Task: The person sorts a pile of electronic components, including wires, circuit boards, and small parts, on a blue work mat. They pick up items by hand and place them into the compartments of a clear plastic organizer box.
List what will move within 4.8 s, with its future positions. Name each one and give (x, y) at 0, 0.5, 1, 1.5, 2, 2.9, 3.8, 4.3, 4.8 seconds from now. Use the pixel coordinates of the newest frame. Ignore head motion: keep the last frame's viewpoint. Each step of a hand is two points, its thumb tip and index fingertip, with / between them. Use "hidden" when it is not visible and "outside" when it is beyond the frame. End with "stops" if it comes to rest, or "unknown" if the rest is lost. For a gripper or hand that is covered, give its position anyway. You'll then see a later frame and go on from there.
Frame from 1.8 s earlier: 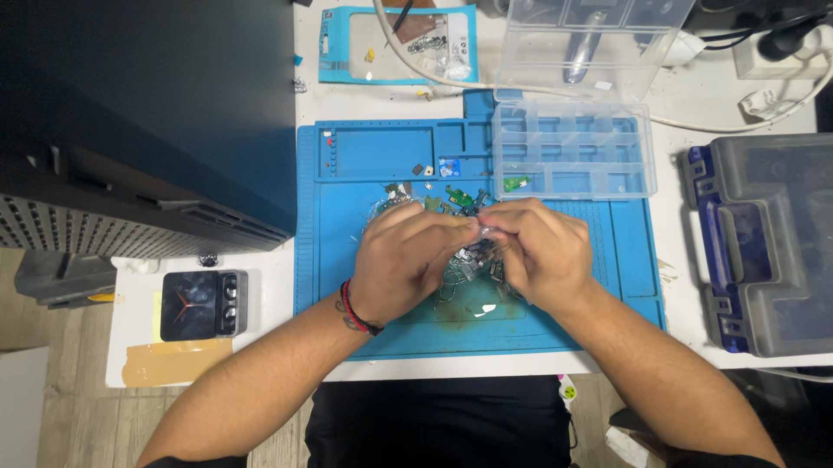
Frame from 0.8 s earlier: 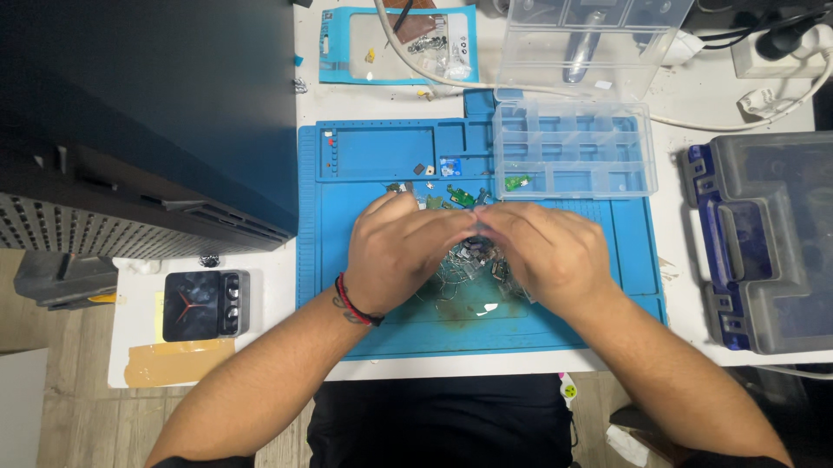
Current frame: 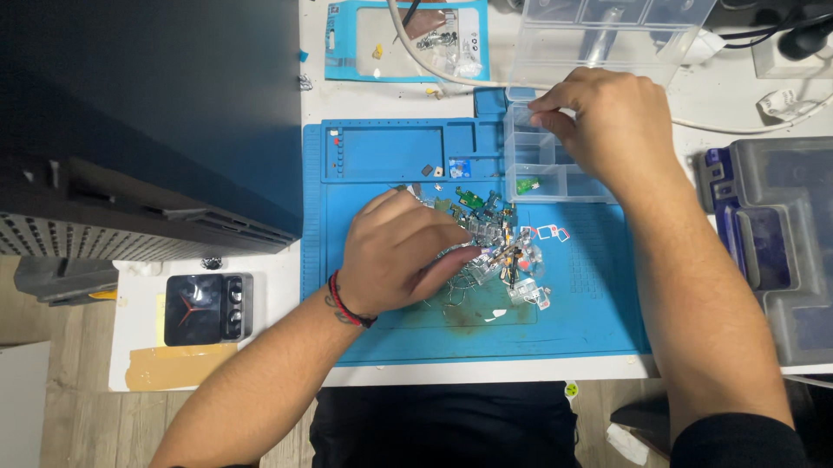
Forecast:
small clear plastic bag of parts: hidden hidden hidden hidden hidden hidden (509, 254) (493, 249) (514, 254)
left hand: (477, 249)/(464, 239) (472, 246)/(459, 240) (473, 246)/(458, 240) (470, 243)/(457, 237) (422, 224)/(391, 253) (447, 249)/(471, 211) (476, 247)/(485, 211) (483, 255)/(487, 244) (449, 224)/(454, 225)
right hand: (535, 118)/(535, 108) (542, 125)/(536, 117) (569, 137)/(527, 131) (575, 114)/(548, 104) (633, 148)/(613, 139) (638, 198)/(613, 191) (517, 262)/(521, 255) (499, 244)/(499, 244) (523, 257)/(527, 249)

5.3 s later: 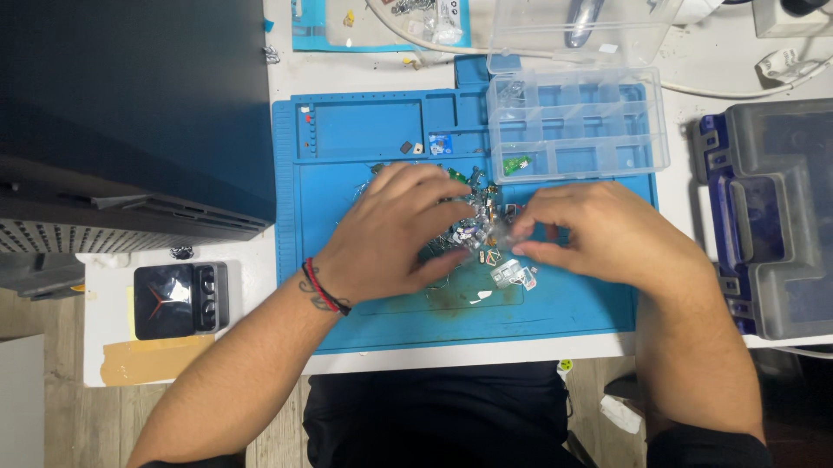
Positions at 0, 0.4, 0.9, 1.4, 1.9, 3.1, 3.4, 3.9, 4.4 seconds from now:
small clear plastic bag of parts: (501, 234) (478, 232) (472, 225) (469, 215) (467, 214) (512, 90) stops
left hand: (469, 250)/(473, 214) (474, 248)/(476, 218) (468, 231)/(475, 213) (460, 230)/(468, 200) (460, 225)/(469, 213) (458, 214)/(445, 189) (459, 216)/(446, 195) stops
right hand: (516, 258)/(516, 246) (487, 244)/(499, 233) (477, 247)/(489, 215) (477, 224)/(485, 206) (471, 214)/(469, 209) (533, 89)/(522, 86) (524, 94)/(517, 93) (531, 98)/(510, 93) (534, 95)/(508, 104)

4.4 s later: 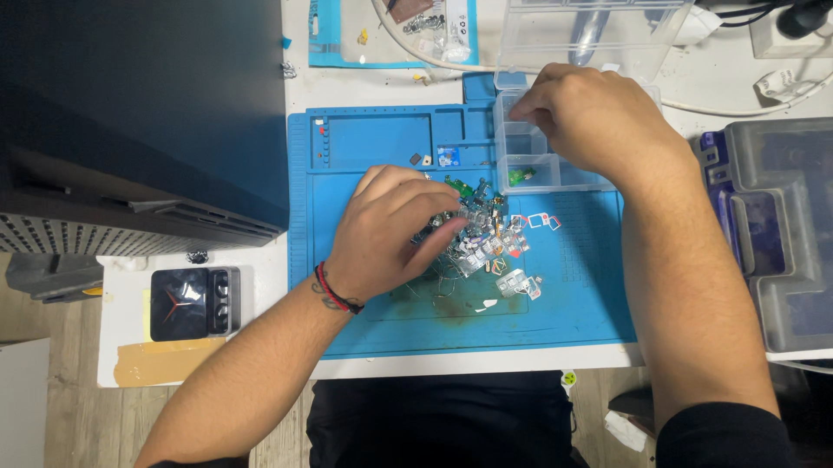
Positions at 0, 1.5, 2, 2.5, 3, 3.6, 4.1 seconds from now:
left hand: (465, 221)/(455, 210) (406, 178)/(394, 174) (377, 169)/(392, 170) (369, 192)/(397, 178) (413, 217)/(433, 185) (420, 219)/(426, 196) (415, 189)/(428, 187)
right hand: (540, 112)/(515, 119) (534, 191)/(525, 187) (542, 194)/(533, 191) (543, 193)/(532, 192) (540, 196)/(531, 196) (539, 194)/(529, 194) (533, 196)/(524, 196)

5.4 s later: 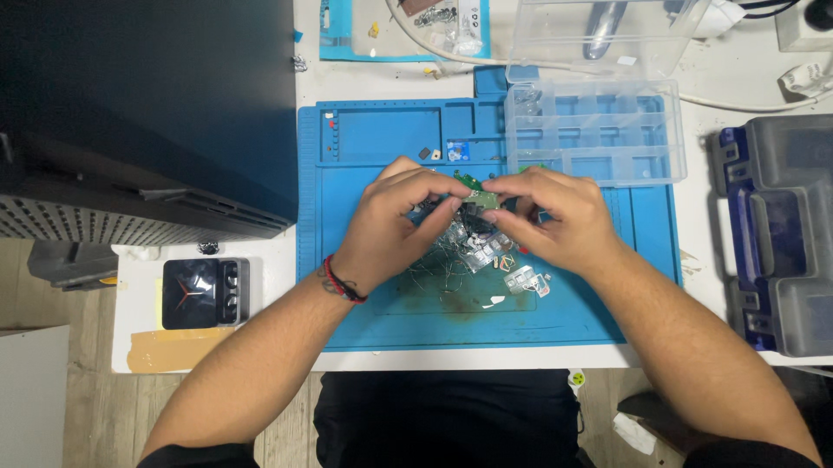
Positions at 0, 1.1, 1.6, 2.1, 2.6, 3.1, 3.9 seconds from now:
small olive-green circuit board: (482, 199) (481, 201) (483, 204) (483, 205) (479, 211) (481, 221) (475, 209)
left hand: (457, 198)/(468, 190) (463, 214)/(469, 215) (474, 219)/(476, 209) (471, 217)/(470, 209) (464, 211)/(467, 189) (453, 214)/(476, 212) (445, 223)/(445, 184)
right hand: (491, 210)/(488, 190) (491, 204)/(493, 211) (494, 205)/(496, 211) (495, 205)/(493, 190) (492, 205)/(493, 215) (494, 207)/(493, 216) (495, 204)/(489, 205)

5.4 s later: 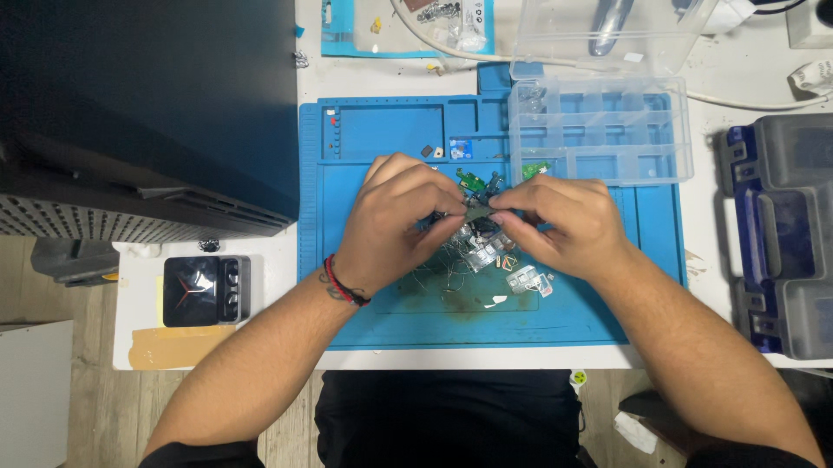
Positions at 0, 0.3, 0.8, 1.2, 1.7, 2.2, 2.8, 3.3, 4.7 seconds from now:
small olive-green circuit board: (478, 212) (477, 212) (479, 215) (490, 225) (490, 217) (530, 182) (579, 119) (550, 156) (532, 173)
left hand: (467, 214)/(462, 214) (466, 211)/(461, 215) (467, 217)/(471, 210) (477, 229)/(489, 221) (472, 218)/(480, 210) (476, 224)/(482, 206) (476, 218)/(478, 204) (440, 185)/(439, 198) (429, 176)/(428, 190)
right hand: (492, 206)/(491, 205) (489, 207)/(490, 205) (494, 207)/(497, 211) (493, 231)/(497, 235) (497, 217)/(498, 222) (547, 174)/(544, 178) (608, 118)/(606, 124) (573, 155)/(573, 149) (546, 178)/(545, 173)

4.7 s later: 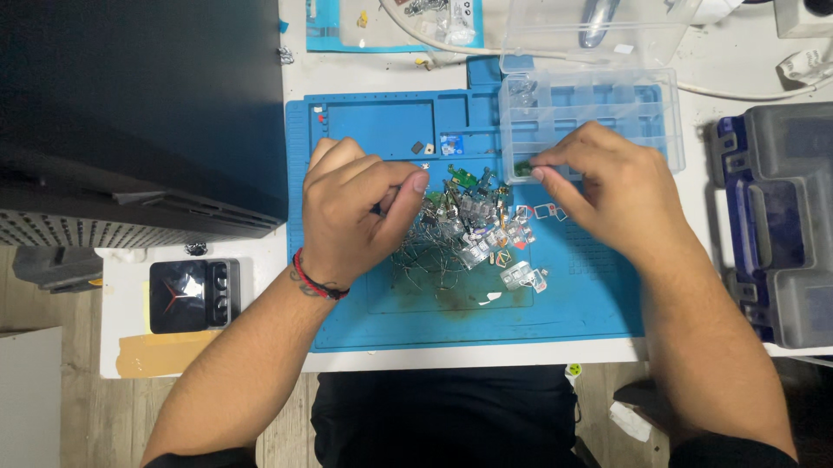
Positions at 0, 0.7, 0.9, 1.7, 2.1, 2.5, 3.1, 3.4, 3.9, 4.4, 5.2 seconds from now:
left hand: (418, 173)/(418, 188) (416, 171)/(416, 186) (412, 167)/(409, 184) (455, 238)/(449, 213) (452, 241)/(435, 220) (440, 231)/(429, 215) (417, 176)/(413, 175) (399, 164)/(408, 158) (403, 143)/(412, 143) (424, 145)/(421, 145) (429, 142)/(427, 142)
right hand: (538, 172)/(536, 168) (548, 158)/(536, 152) (566, 147)/(540, 154) (540, 162)/(536, 160) (492, 231)/(485, 213) (480, 255)/(482, 244) (480, 242)/(480, 229) (491, 221)/(491, 214) (496, 209)/(505, 212) stops

